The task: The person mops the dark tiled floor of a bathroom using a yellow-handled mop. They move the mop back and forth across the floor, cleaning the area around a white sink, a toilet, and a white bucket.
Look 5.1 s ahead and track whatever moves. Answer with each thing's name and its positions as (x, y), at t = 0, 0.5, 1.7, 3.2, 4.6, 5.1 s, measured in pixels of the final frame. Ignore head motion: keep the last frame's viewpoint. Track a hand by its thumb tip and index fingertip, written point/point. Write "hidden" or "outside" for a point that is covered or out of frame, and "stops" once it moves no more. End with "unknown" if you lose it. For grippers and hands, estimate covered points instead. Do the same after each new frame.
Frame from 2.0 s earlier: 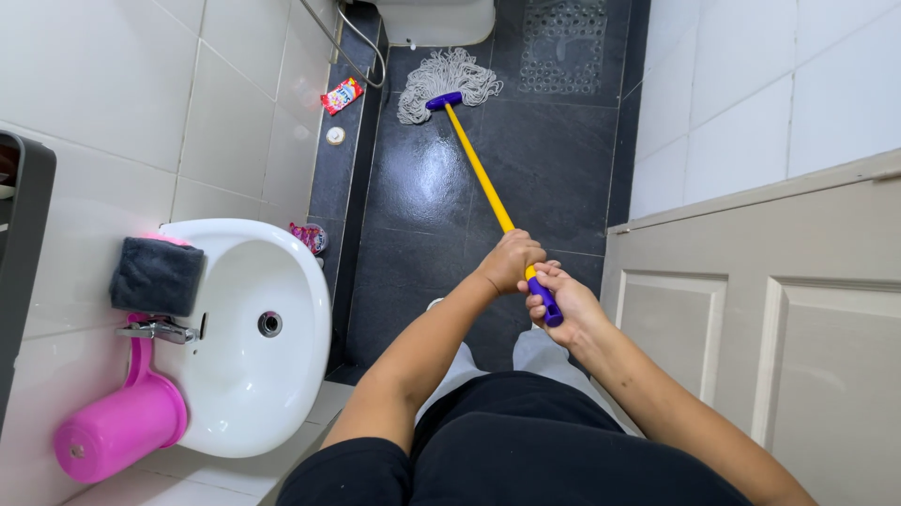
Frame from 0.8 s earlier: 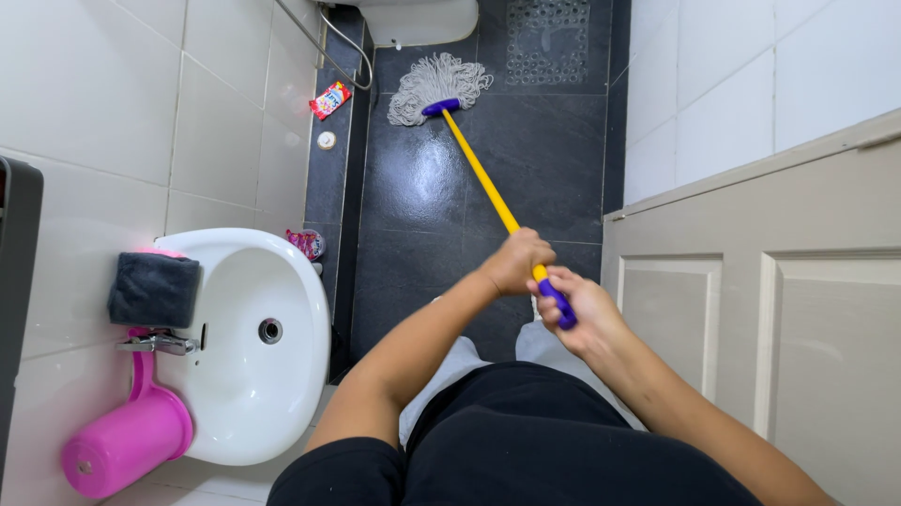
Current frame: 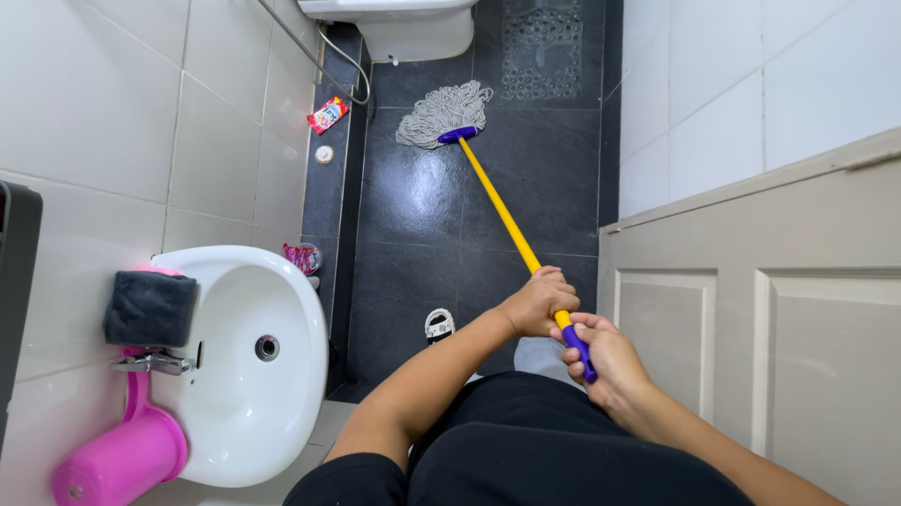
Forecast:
yellow-handled string mop: (504, 215) (506, 209) (483, 156) (468, 104) (483, 161) (472, 149)
left hand: (571, 325)/(563, 313) (569, 323)/(562, 313) (526, 203)/(526, 224) (498, 162)/(505, 175) (523, 236)/(532, 237) (515, 219)/(522, 215)
right hand: (583, 319)/(574, 315) (580, 315)/(571, 310) (523, 229)/(512, 218) (505, 183)/(495, 171) (540, 259)/(529, 252) (533, 232)/(522, 229)

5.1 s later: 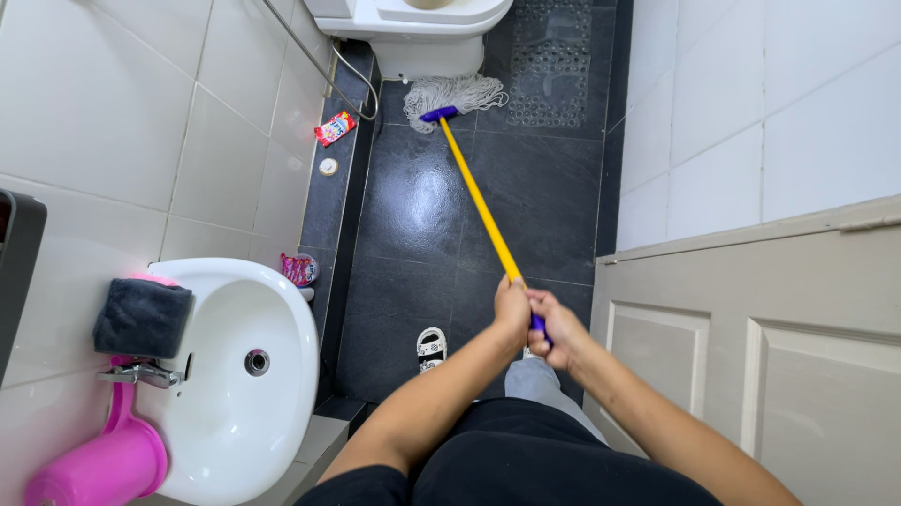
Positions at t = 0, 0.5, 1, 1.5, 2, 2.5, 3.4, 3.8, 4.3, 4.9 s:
yellow-handled string mop: (480, 205) (466, 186) (452, 182) (445, 184) (450, 195) (443, 206) (418, 198) (425, 199) (419, 198) (426, 255)
left hand: (518, 278)/(525, 273) (507, 261)/(510, 251) (502, 243)/(488, 237) (499, 248)/(483, 241) (506, 260)/(492, 252) (489, 274)/(476, 266) (457, 271)/(450, 258) (471, 277)/(462, 265) (468, 275)/(457, 265) (472, 347)/(478, 331)
right hand: (535, 297)/(524, 291) (527, 276)/(516, 271) (514, 261)/(501, 254) (514, 259)/(500, 254) (519, 276)/(504, 272) (501, 289)/(491, 289) (466, 284)/(455, 281) (479, 295)/(465, 288) (471, 291)/(461, 283) (483, 370)/(487, 349)

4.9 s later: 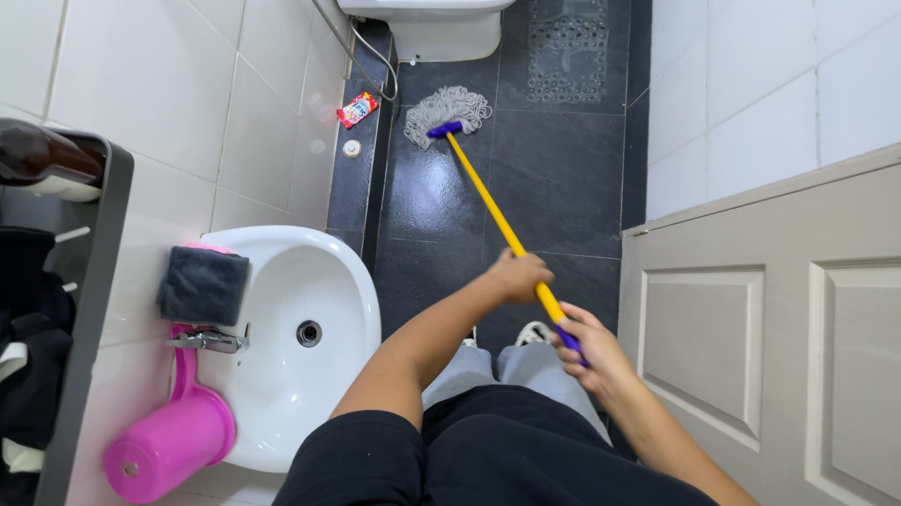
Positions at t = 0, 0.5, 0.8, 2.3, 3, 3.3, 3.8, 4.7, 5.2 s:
yellow-handled string mop: (496, 214) (530, 231) (570, 231) (562, 96) (657, 243) (635, 248) (559, 250) (654, 271) (684, 223)
left hand: (541, 305)/(544, 290) (618, 284)/(594, 290) (673, 235)/(654, 246) (592, 159)/(579, 163) (699, 303)/(681, 303) (686, 287)/(681, 282) (592, 270)/(577, 279) (696, 317)/(697, 314) (673, 290)/(684, 283)
right hand: (565, 320)/(563, 303) (652, 332)/(643, 308) (788, 228)/(771, 243) (664, 168)/(652, 194) outside/(874, 412) outside (752, 350)/(734, 363) outside (805, 381)/(788, 393)

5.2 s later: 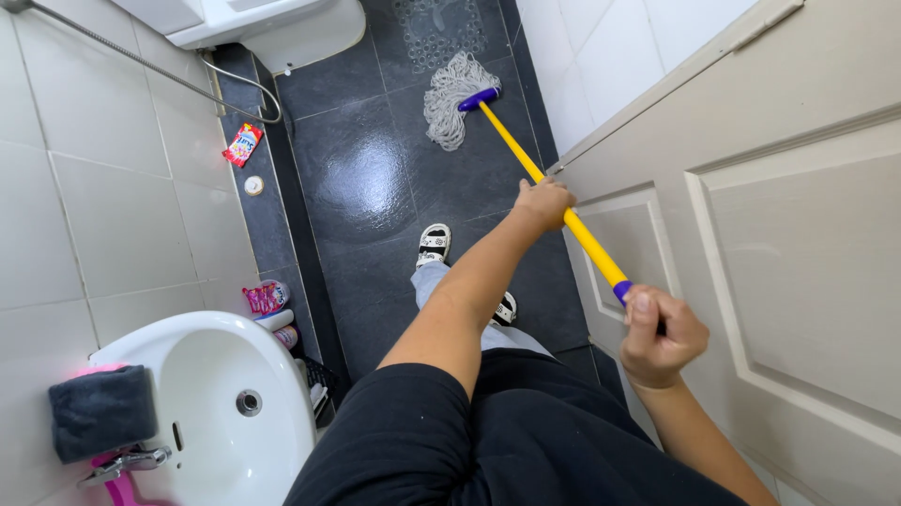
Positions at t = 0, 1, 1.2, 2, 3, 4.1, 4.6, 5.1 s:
yellow-handled string mop: (529, 166) (577, 202) (579, 212) (523, 225) (481, 247) (597, 299) (612, 317) (471, 384)
left hand: (565, 223)/(574, 211) (650, 290)/(634, 274) (647, 284)/(617, 277) (651, 256)/(629, 253) (552, 205)/(545, 202) (717, 278)/(674, 273) (728, 285)/(714, 284) (561, 311)/(556, 311)
right hand: (650, 296)/(645, 311) (682, 319)/(673, 321) (660, 315)/(652, 319) (693, 252)/(677, 266) (553, 199)/(562, 214) (799, 305)/(793, 318) (850, 301)/(846, 335) (594, 345)/(604, 353)

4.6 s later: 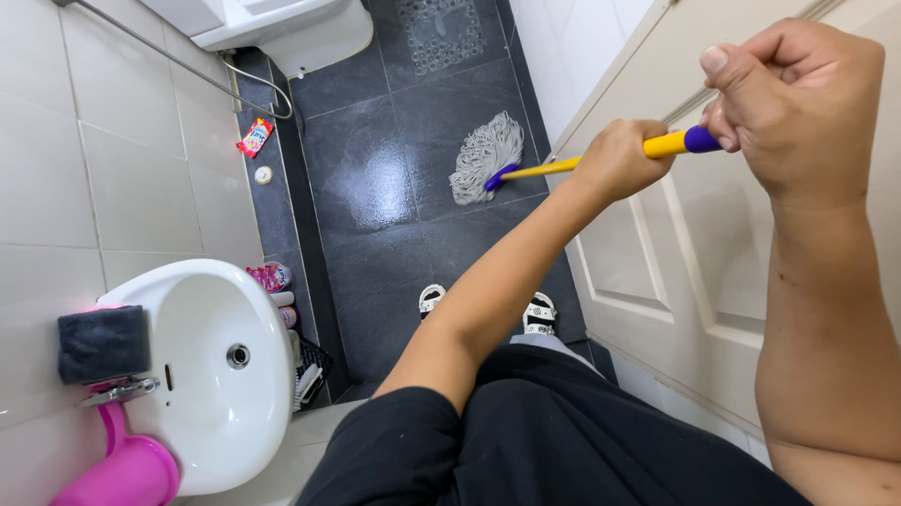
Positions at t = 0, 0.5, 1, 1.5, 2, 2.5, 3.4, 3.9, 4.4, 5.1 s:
yellow-handled string mop: (563, 166) (441, 228) (395, 253) (409, 181) (366, 177) (345, 248) (497, 116) (465, 145) (361, 132) (416, 160)
left hand: (674, 151)/(663, 155) (528, 186)/(524, 189) (451, 201)/(443, 225) (478, 171)/(465, 190) (432, 135)/(427, 153) (389, 189)/(386, 202) (580, 120)/(567, 130) (556, 137)/(555, 140) (423, 160)/(411, 164) (513, 184)/(502, 180)
right hand: (713, 48)/(718, 87) (523, 126)/(535, 142) (444, 193)/(466, 203) (482, 201)/(501, 210) (413, 87)/(439, 108) (335, 128)/(370, 136) (556, 85)/(578, 119) (604, 37)/(614, 73) (391, 185)/(406, 195) (472, 173)/(493, 195)

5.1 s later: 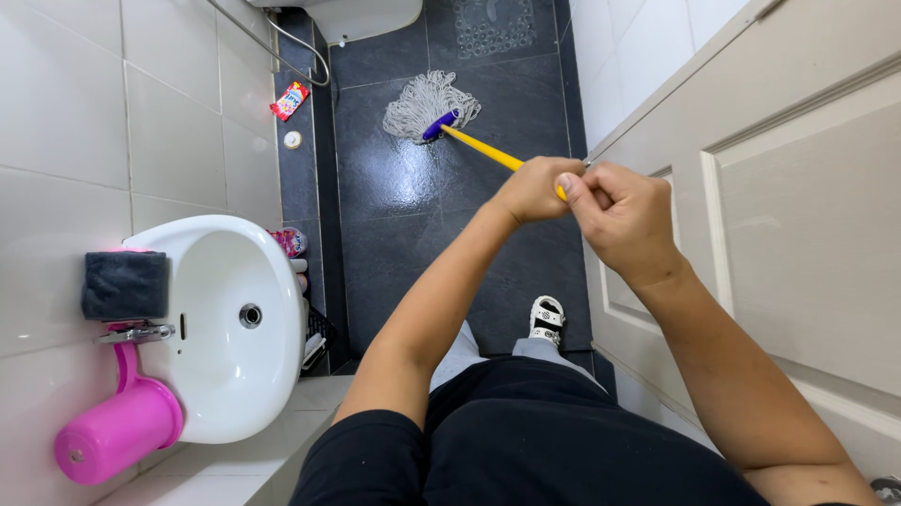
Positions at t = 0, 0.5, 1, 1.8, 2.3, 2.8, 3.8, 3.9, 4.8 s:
yellow-handled string mop: (496, 155) (459, 150) (442, 232) (609, 214) (612, 162) (604, 159) (422, 179) (416, 187) (537, 213)
left hand: (584, 193)/(572, 187) (534, 114)/(523, 129) (502, 160)/(494, 173) (691, 204)/(662, 215) (644, 220)/(635, 218) (662, 225)/(631, 223) (487, 187)/(474, 200) (486, 187)/(473, 203) (612, 191)/(589, 217)
right hand: (566, 179)/(582, 205) (533, 46)/(547, 77) (512, 84)/(536, 106) outside/(845, 238) (715, 284)/(689, 296) (731, 280)/(699, 288) (537, 234)/(511, 236) (542, 230)/(519, 233) (719, 236)/(681, 246)

